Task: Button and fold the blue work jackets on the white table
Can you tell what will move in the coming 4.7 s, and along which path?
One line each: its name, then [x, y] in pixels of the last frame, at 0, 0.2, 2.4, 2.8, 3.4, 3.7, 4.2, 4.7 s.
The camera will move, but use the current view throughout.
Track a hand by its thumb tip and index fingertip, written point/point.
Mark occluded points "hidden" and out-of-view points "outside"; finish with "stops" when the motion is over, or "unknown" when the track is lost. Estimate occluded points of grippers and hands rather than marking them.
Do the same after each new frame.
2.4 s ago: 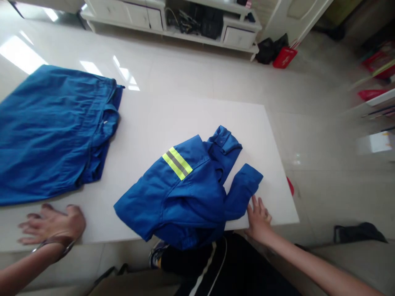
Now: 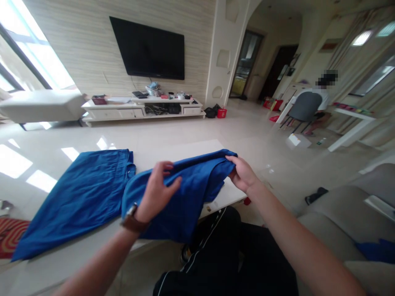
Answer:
blue work jacket with reflective stripes: [182, 191] [176, 193] outside [181, 101] [196, 184] [191, 186] [188, 194] [190, 197]
left hand: [179, 177]/[174, 164] [208, 226]/[200, 206] unknown
right hand: [224, 157]/[225, 156] [224, 155]/[227, 153] outside [251, 120]/[252, 119] [236, 204]/[232, 198] [227, 203]/[225, 196] [222, 190]/[224, 194] [188, 159]/[188, 157]

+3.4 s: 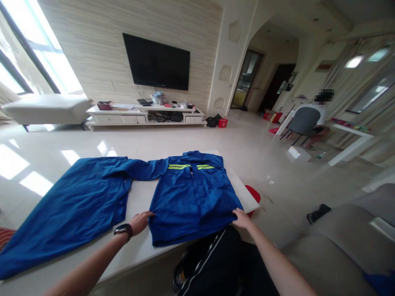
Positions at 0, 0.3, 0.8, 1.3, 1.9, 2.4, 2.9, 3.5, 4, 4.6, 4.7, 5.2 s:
blue work jacket with reflective stripes: [194, 196] [189, 197] [184, 200] [183, 196] [185, 196] [184, 199] [183, 187] [183, 187] [185, 189] [181, 194] stops
left hand: [145, 222]/[156, 214] [142, 226]/[150, 218] [150, 195]/[151, 189] [149, 197]/[151, 190] [150, 196]/[151, 190] [151, 194]/[151, 190] [153, 188]/[153, 182] [154, 185]/[155, 179] [160, 212]/[169, 204] [136, 231]/[145, 219] stops
right hand: [234, 222]/[231, 214] [225, 221]/[223, 212] [220, 206]/[222, 210] [187, 170]/[187, 167] [226, 153]/[230, 153] [210, 214]/[212, 203] [209, 193]/[210, 186] [207, 194]/[209, 186] [194, 223]/[194, 218] [183, 236]/[185, 228] [183, 235]/[179, 227] [181, 235]/[181, 235]

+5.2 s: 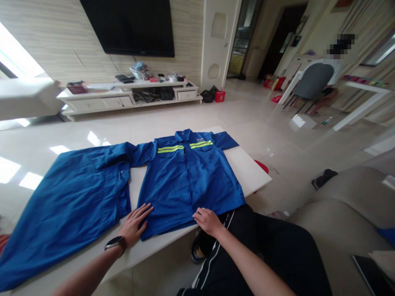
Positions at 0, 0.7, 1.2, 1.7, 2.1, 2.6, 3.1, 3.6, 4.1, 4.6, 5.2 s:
blue work jacket with reflective stripes: [188, 179] [188, 181] [188, 180] [186, 180] [187, 180] [188, 179] [188, 180] [187, 179] [192, 186] [195, 190] [193, 187]
left hand: [146, 221]/[153, 208] [145, 221]/[152, 208] [145, 221]/[152, 208] [145, 221]/[152, 208] [145, 220]/[153, 208] [144, 221]/[152, 208] [145, 220]/[152, 208] [143, 219]/[147, 205] [141, 217]/[145, 205] [147, 197]/[149, 195] [148, 187]/[145, 180]
right hand: [194, 219]/[194, 219] [195, 217]/[195, 217] [196, 218]/[195, 219] [195, 220]/[194, 219] [203, 214]/[201, 214] [211, 208]/[208, 208] [200, 217]/[198, 206] [195, 226]/[193, 222] [199, 233]/[199, 236] [199, 254]/[201, 254] [201, 172]/[200, 171]

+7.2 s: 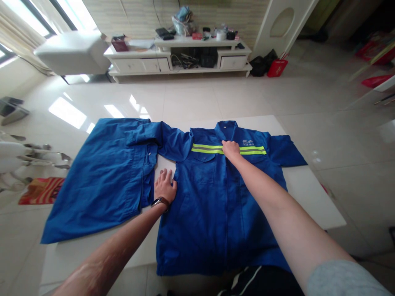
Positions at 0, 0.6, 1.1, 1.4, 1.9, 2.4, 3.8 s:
left hand: [173, 180]/[172, 171] [173, 180]/[172, 171] [174, 180]/[172, 170] [174, 180]/[172, 171] [175, 180]/[173, 171] [187, 177]/[185, 176] [211, 272]/[220, 257]
right hand: [226, 146]/[223, 146] [226, 147]/[223, 146] [241, 139]/[238, 138] [288, 136]/[289, 131] [287, 293]/[273, 270] outside outside

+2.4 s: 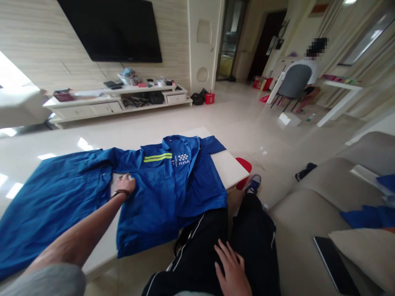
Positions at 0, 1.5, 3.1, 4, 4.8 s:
blue work jacket with reflective stripes: [173, 186] [175, 184] [173, 186] [176, 181] [173, 172]
left hand: [135, 177]/[135, 178] [168, 242]/[175, 229] [134, 218]/[132, 208] [166, 223]/[164, 209] [160, 209]/[158, 196]
right hand: [219, 263]/[213, 245] [224, 266]/[216, 256] [224, 265]/[218, 255] [146, 248]/[144, 227] [181, 198]/[183, 185]

